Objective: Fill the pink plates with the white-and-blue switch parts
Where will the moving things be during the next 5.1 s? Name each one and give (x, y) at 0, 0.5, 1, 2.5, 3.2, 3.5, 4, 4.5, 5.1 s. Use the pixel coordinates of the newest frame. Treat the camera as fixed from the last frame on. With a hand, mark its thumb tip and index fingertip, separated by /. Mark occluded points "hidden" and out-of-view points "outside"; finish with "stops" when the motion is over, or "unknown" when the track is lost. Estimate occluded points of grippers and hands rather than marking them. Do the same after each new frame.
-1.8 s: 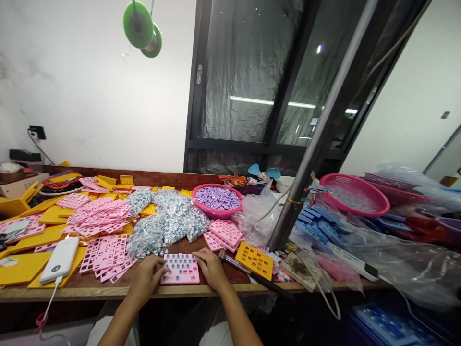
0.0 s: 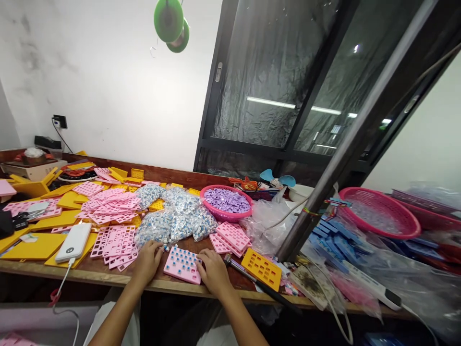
left hand: (163, 247)/(166, 247) (159, 254)/(163, 253) (174, 257)/(179, 254) (164, 246)/(167, 246) (161, 250)/(161, 255) (179, 264)/(185, 259) (188, 276)/(193, 278) stops
right hand: (197, 261)/(195, 260) (167, 250)/(164, 249) (201, 261)/(201, 261) (196, 270)/(194, 268) (197, 268)/(193, 270) (196, 269)/(193, 269) (198, 267)/(196, 267) stops

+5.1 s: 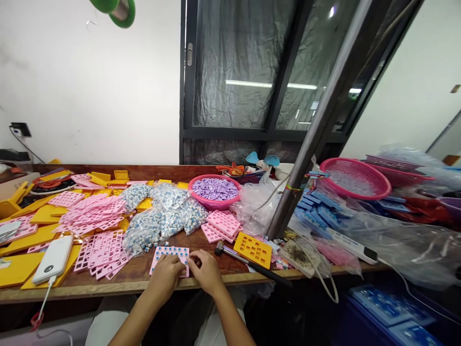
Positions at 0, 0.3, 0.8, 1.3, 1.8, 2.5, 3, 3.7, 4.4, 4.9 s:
pink plate filled with switches: (171, 260) (170, 260) (175, 262) (172, 263) (175, 263) outside outside hidden hidden hidden
pink plate with square sockets: (224, 223) (224, 223) (224, 223) (224, 223) (224, 223) (224, 223) (224, 223) (224, 223) (215, 225) (185, 258)
left hand: (181, 267)/(185, 272) (184, 275)/(187, 273) (169, 275)/(167, 249) (171, 277)/(170, 250) (177, 275)/(172, 246) outside outside unknown
right hand: (189, 258)/(188, 259) (189, 258)/(188, 260) (182, 269)/(184, 245) (174, 291)/(175, 253) (177, 283)/(181, 246) (203, 250)/(197, 241) (200, 252)/(194, 247) (201, 253)/(194, 251) (214, 241)/(220, 222) (189, 267)/(186, 250)

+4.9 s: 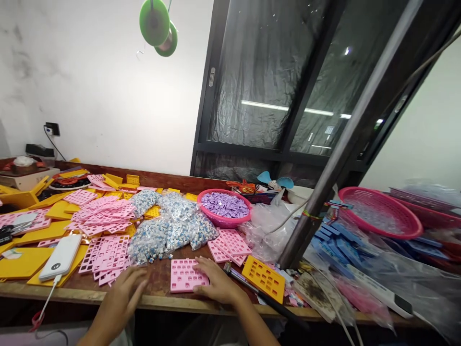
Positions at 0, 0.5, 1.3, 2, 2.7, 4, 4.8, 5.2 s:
pink plate with square sockets: (189, 275) (189, 279) (189, 279) (189, 279) (190, 278) (179, 276) stops
clear bag of white-and-blue switches: (148, 241) (148, 241) (148, 241) (148, 241) (148, 241) (152, 237) (155, 236) (156, 236)
white-and-blue switch: hidden hidden (186, 254) (185, 259) (181, 264) (171, 262) stops
white-and-blue switch: hidden hidden (167, 254) (167, 259) (174, 262) (165, 265) stops
left hand: (141, 285)/(145, 274) (157, 256)/(163, 246) (168, 255)/(168, 254) (166, 258)/(169, 259) (174, 260)/(178, 262) (151, 252)/(151, 240) (144, 247)/(142, 241) (144, 245)/(147, 234)
right hand: (194, 287)/(192, 267) (173, 256)/(172, 253) (187, 256)/(184, 253) (186, 261)/(181, 259) (181, 264)/(179, 262) (174, 259)/(172, 253) (166, 232)/(166, 232) (164, 234)/(164, 235)

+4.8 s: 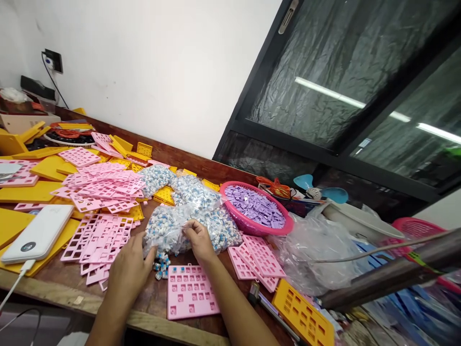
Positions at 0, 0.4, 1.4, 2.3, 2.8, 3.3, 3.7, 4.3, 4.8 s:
left hand: (150, 244)/(148, 234) (152, 244)/(157, 228) (144, 253)/(148, 233) (141, 265)/(142, 248) (172, 277)/(178, 285) (174, 276)/(180, 283) (178, 277)/(183, 281) (179, 278)/(183, 282) (174, 276)/(178, 280)
right hand: (182, 229)/(181, 228) (180, 231)/(179, 233) (176, 257)/(175, 257) (192, 269)/(191, 267) (183, 272)/(188, 271) (189, 272)/(186, 272) stops

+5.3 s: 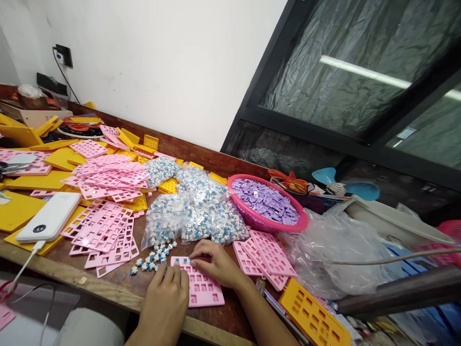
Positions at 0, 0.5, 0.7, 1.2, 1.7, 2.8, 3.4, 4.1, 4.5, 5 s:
left hand: (180, 282)/(184, 275) (148, 250)/(161, 246) (149, 251)/(162, 250) (153, 255)/(161, 255) (173, 253)/(175, 255) (182, 261)/(182, 265) (181, 267)/(182, 271) (172, 278)/(178, 265) (131, 275)/(140, 265) (153, 260)/(163, 258)
right hand: (191, 263)/(188, 263) (181, 256)/(173, 244) (180, 253)/(171, 247) (187, 253)/(185, 256) (197, 239)/(194, 241) (201, 264)/(193, 258) (199, 264)/(196, 261) (203, 264)/(200, 266) (201, 263)/(199, 265) (180, 274)/(179, 267)

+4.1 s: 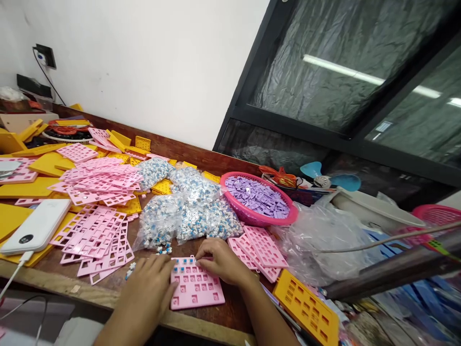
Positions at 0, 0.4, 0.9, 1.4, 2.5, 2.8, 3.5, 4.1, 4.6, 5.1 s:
left hand: (169, 278)/(174, 264) (127, 278)/(135, 268) (148, 262)/(159, 259) (151, 259)/(157, 261) (165, 266)/(173, 263) (177, 273)/(185, 272) (181, 273)/(185, 277) (175, 270)/(183, 272) (183, 279)/(185, 279) (158, 268)/(164, 262)
right hand: (199, 261)/(196, 264) (197, 261)/(195, 263) (177, 273)/(175, 266) (163, 280)/(162, 275) (192, 255)/(190, 248) (193, 259)/(190, 254) (195, 267)/(186, 263) (192, 265)/(187, 263) (193, 263)/(186, 264) (191, 266)/(186, 264)

